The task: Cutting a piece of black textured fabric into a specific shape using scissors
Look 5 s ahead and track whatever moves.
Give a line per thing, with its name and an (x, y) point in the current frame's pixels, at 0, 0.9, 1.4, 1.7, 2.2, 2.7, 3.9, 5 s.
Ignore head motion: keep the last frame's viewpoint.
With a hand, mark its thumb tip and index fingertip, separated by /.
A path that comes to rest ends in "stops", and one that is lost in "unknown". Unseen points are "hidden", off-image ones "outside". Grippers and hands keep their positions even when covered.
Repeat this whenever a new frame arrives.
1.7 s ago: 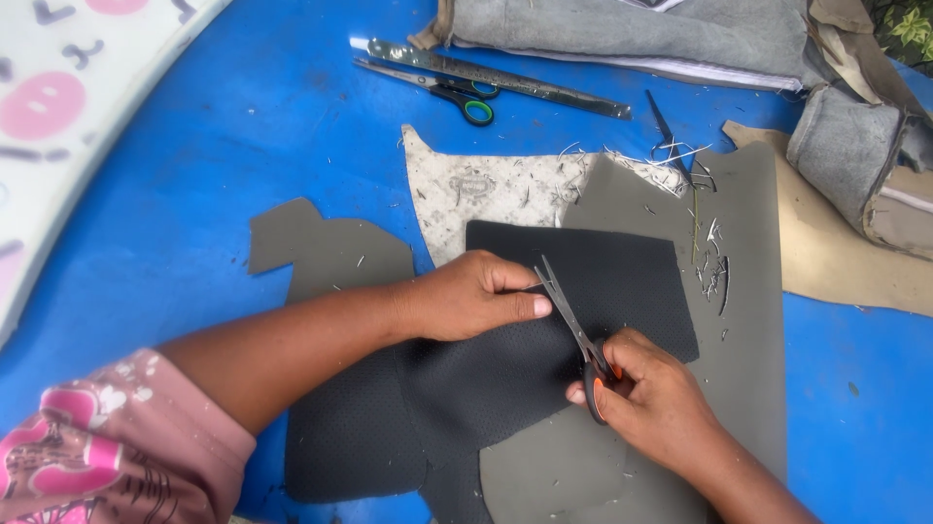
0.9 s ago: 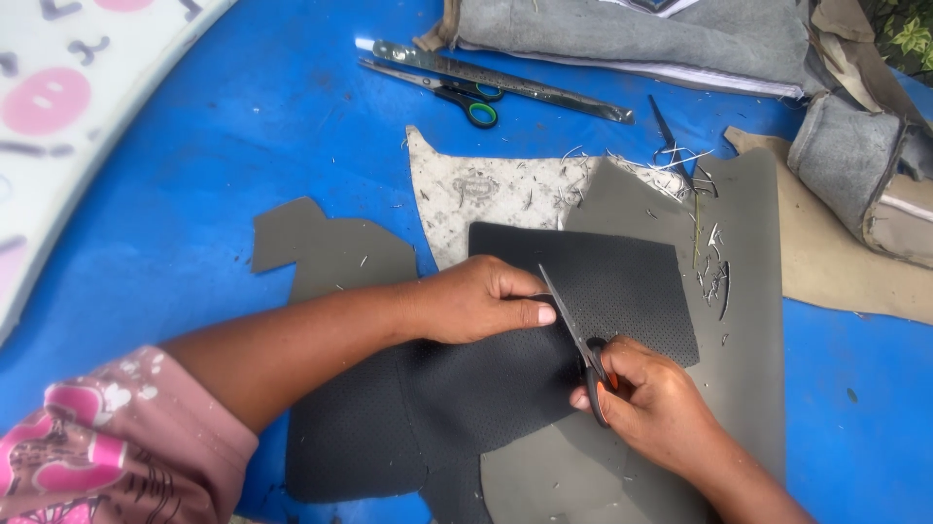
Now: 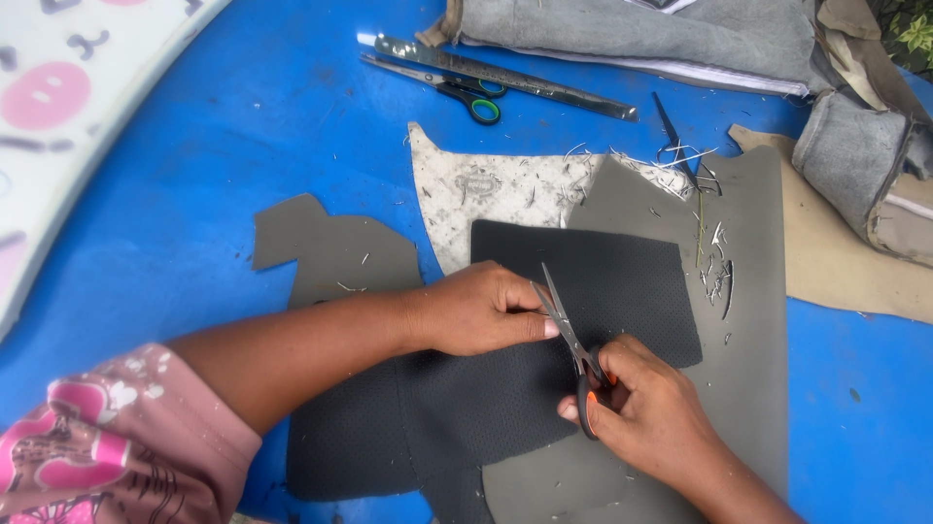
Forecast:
scissors with black and orange handles: (577, 354) (601, 349) (593, 351) (601, 351) (610, 344) (610, 341) (617, 333) (619, 341)
black textured fabric piece: (488, 386) (494, 373) (495, 357) (496, 352) (496, 337) (498, 318) (501, 290) (525, 305)
left hand: (554, 332)/(546, 338) (545, 331)/(553, 313) (539, 298)/(545, 285) (539, 287)/(545, 276) (533, 267)/(538, 256) (523, 243)/(520, 238) (479, 239)/(501, 230) (531, 270)/(534, 252)
right hand: (564, 406)/(608, 400) (587, 398)/(622, 395) (583, 398)/(625, 400) (591, 398)/(622, 398) (600, 380)/(644, 395) (602, 375)/(643, 396) (602, 380)/(614, 373) (603, 383)/(618, 382)

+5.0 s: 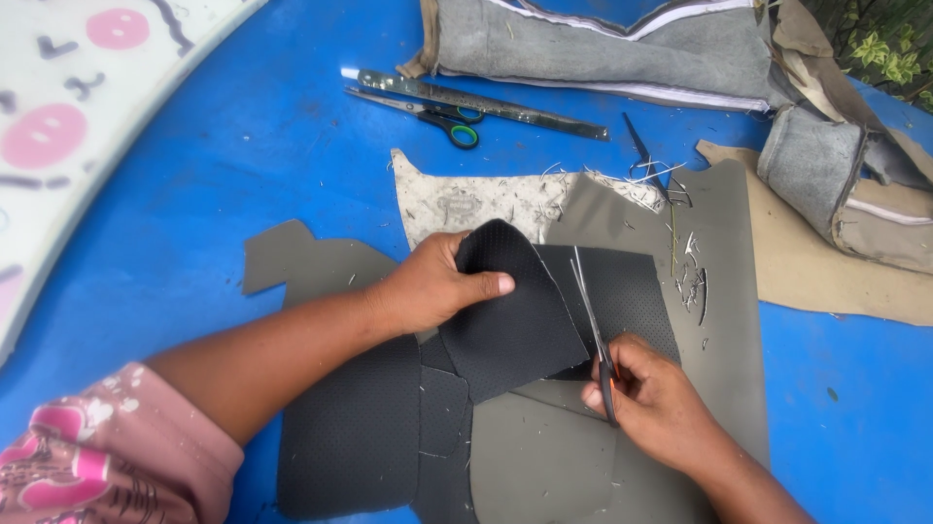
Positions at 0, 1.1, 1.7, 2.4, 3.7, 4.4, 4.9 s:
scissors with black and orange handles: (601, 349) (582, 356) (579, 353) (575, 353) (642, 315) (547, 388) (559, 372)
black textured fabric piece: (507, 317) (513, 336) (510, 360) (508, 363) (523, 323) (479, 289) (484, 286)
left hand: (511, 284)/(513, 267) (520, 306)/(522, 285) (523, 331)/(515, 320) (522, 335)/(524, 324) (497, 273)/(502, 264) (553, 403)/(544, 384) (555, 402)/(551, 363)
right hand: (587, 391)/(601, 390) (570, 400)/(600, 404) (573, 399)/(600, 405) (567, 394)/(598, 407) (620, 347)/(610, 358) (556, 429)/(568, 405) (577, 410)/(590, 386)

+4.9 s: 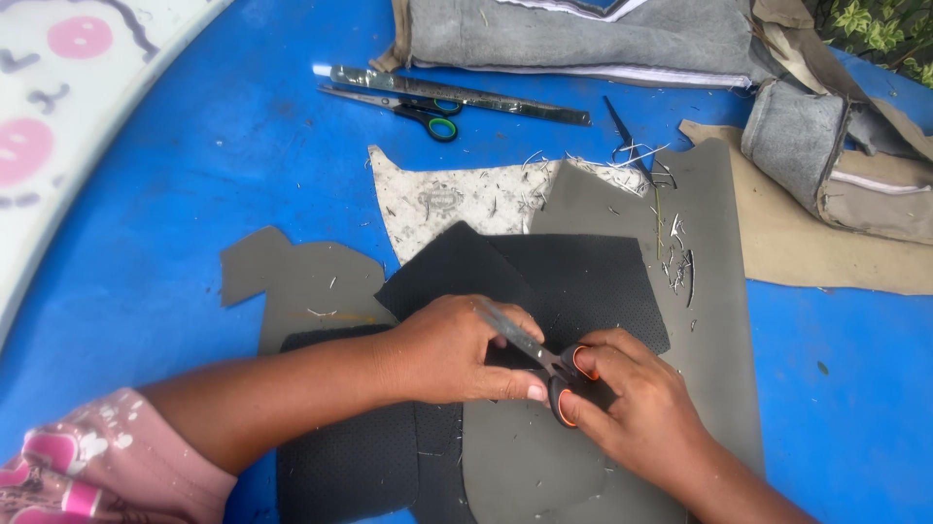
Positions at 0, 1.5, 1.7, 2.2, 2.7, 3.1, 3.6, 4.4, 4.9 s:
scissors with black and orange handles: (548, 361) (579, 364) (584, 363) (578, 362) (574, 361) (571, 361) (571, 359) (566, 359) (562, 357)
black textured fabric piece: (466, 279) (479, 357) (479, 354) (474, 359) (475, 359) (472, 366) (471, 367) (467, 373) (464, 381)
left hand: (542, 393)/(538, 354) (523, 321)/(528, 308) (521, 319)/(526, 307) (520, 321)/(527, 311) (527, 320)/(531, 312) (523, 327)/(527, 317) (530, 315)/(535, 313) (526, 324)/(528, 326) (524, 334)/(523, 337)
right hand: (567, 398)/(580, 373) (568, 426)/(591, 400) (577, 429)/(601, 404) (570, 415)/(595, 401) (566, 414)/(589, 404) (568, 402)/(588, 400) (562, 401)/(583, 397) (558, 396)/(580, 386) (557, 395)/(579, 392)

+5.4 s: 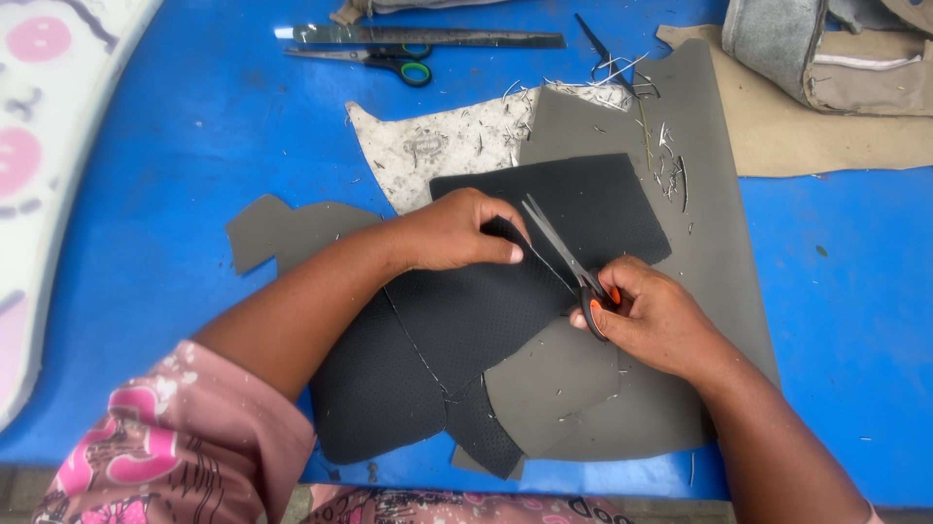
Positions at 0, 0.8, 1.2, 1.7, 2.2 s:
scissors with black and orange handles: (582, 275) (617, 249) (605, 260) (599, 267) (595, 268)
black textured fabric piece: (474, 309) (488, 258) (498, 272) (520, 248) (522, 270)
left hand: (522, 249)/(530, 244) (470, 208)/(510, 174) (517, 218)/(511, 215) (518, 197)/(519, 195) (534, 220)/(529, 222)
right hand: (575, 320)/(597, 306) (608, 288)/(626, 290) (596, 291)/(613, 288) (590, 304)/(606, 296) (584, 305)/(613, 310)

